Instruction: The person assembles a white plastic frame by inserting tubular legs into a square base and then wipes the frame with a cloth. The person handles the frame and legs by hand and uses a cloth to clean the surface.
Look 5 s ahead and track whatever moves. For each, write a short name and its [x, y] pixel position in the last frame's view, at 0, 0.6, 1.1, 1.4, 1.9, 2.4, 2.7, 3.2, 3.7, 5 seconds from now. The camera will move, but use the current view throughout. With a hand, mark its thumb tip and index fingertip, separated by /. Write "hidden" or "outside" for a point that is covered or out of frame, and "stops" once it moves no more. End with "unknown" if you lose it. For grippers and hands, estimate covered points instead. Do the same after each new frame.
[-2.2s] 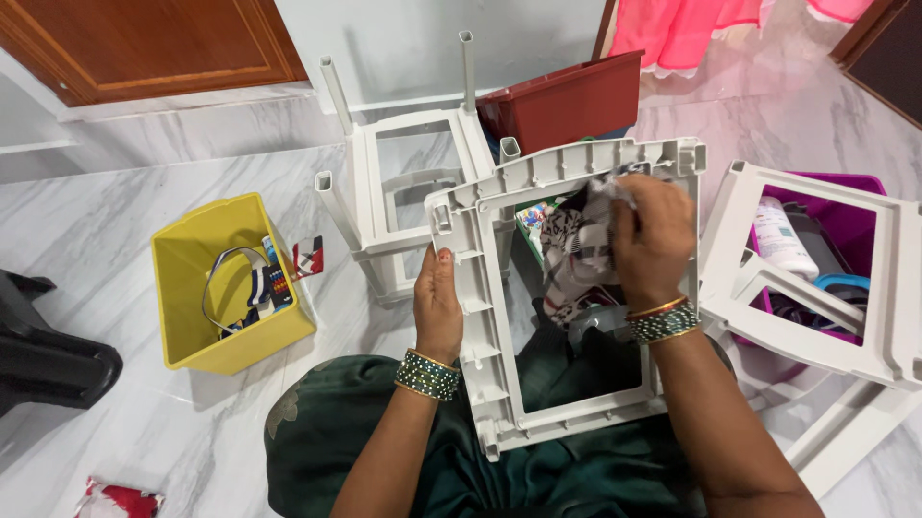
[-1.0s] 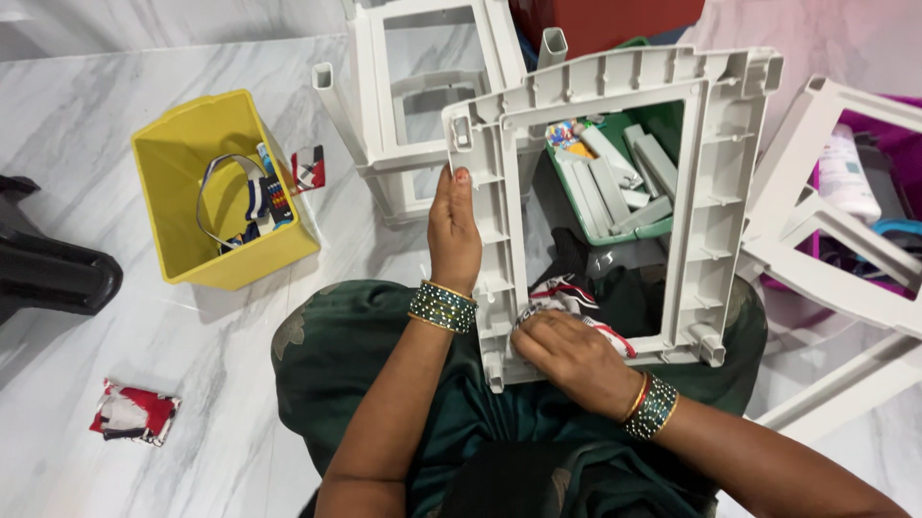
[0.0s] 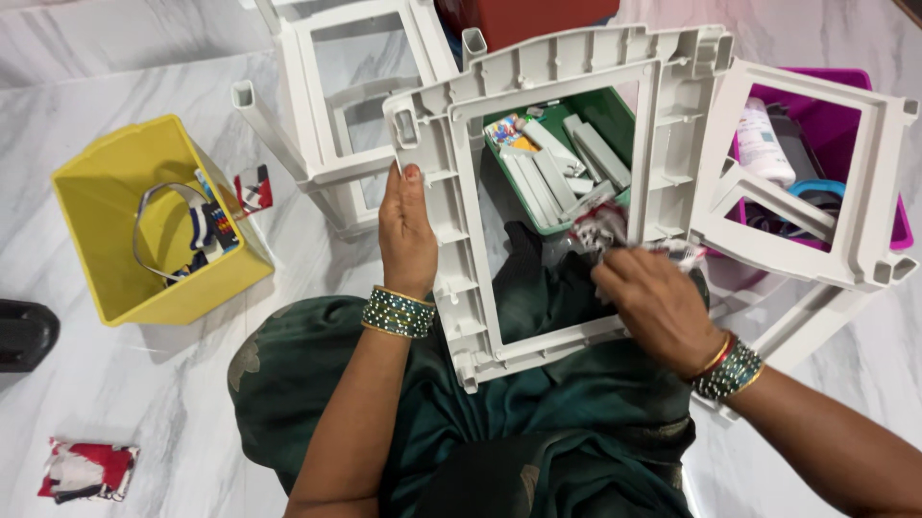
white square plastic frame: [556, 209] [545, 212] [521, 129] [539, 39] [613, 154] outside outside outside outside outside
checked white, black and red cloth: [612, 237] [590, 152] [554, 333] stops
left hand: [413, 174]/[420, 157] [401, 166]/[411, 142] [305, 176]/[315, 157] [273, 178]/[257, 135] [109, 288]/[309, 111] [165, 10]/outside outside outside outside [233, 39]/[220, 22]
right hand: [610, 290]/[607, 280] [669, 183]/[657, 158] [653, 292]/[638, 274] [856, 89]/[774, 39] outside outside outside outside outside outside/[469, 7]

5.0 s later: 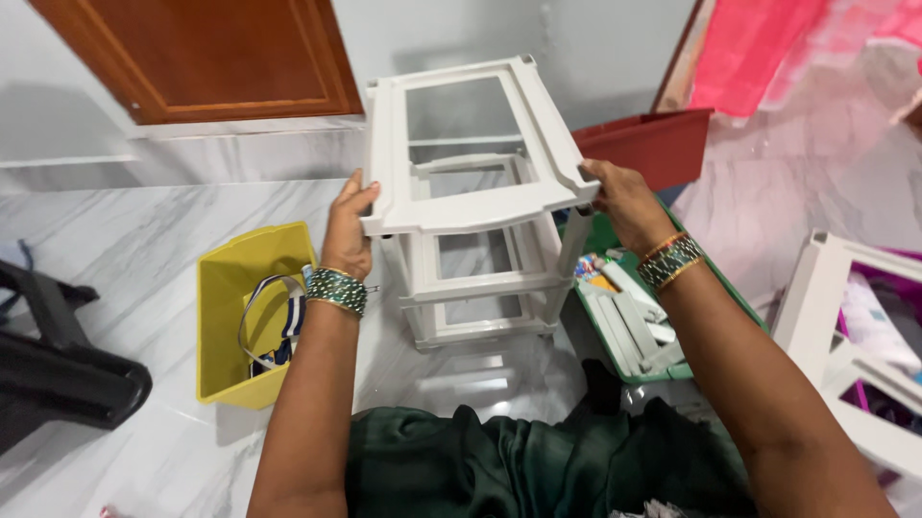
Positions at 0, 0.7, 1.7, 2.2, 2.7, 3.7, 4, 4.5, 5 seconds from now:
left hand: [376, 186]/[366, 169] [366, 179]/[379, 162] [334, 194]/[363, 181] [357, 229]/[353, 199] [360, 229]/[359, 200] [389, 236]/[353, 204] [384, 235]/[355, 206] [398, 249]/[358, 203] [400, 244]/[363, 204]
right hand: [591, 165]/[574, 176] [593, 161]/[578, 183] [597, 167]/[577, 173] [598, 164]/[578, 171] [601, 161]/[578, 168] [612, 174]/[581, 178] [608, 182]/[578, 185] [569, 226]/[596, 162] [572, 223]/[599, 167]

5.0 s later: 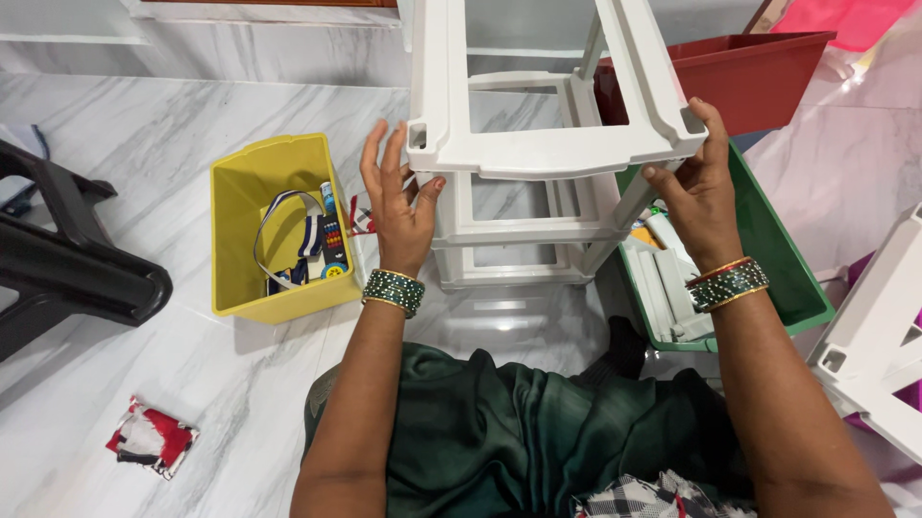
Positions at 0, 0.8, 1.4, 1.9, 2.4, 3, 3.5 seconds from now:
white square plastic frame: [545, 72] [538, 87] [546, 66] [544, 65] [527, 70] [504, 79] [463, 89]
white plastic rack with tubular legs: [524, 206] [524, 206] [524, 206] [524, 206] [524, 206] [502, 213] [447, 218]
left hand: [441, 177]/[402, 125] [447, 166]/[410, 139] [437, 165]/[421, 148] [446, 165]/[417, 142] [448, 191]/[423, 151] [450, 213]/[425, 176] [321, 164]/[256, 110]
right hand: [645, 169]/[696, 99] [643, 160]/[692, 124] [664, 157]/[702, 138] [645, 156]/[688, 120] [639, 152]/[683, 97] [623, 176]/[639, 140] [514, 281]/[530, 235]

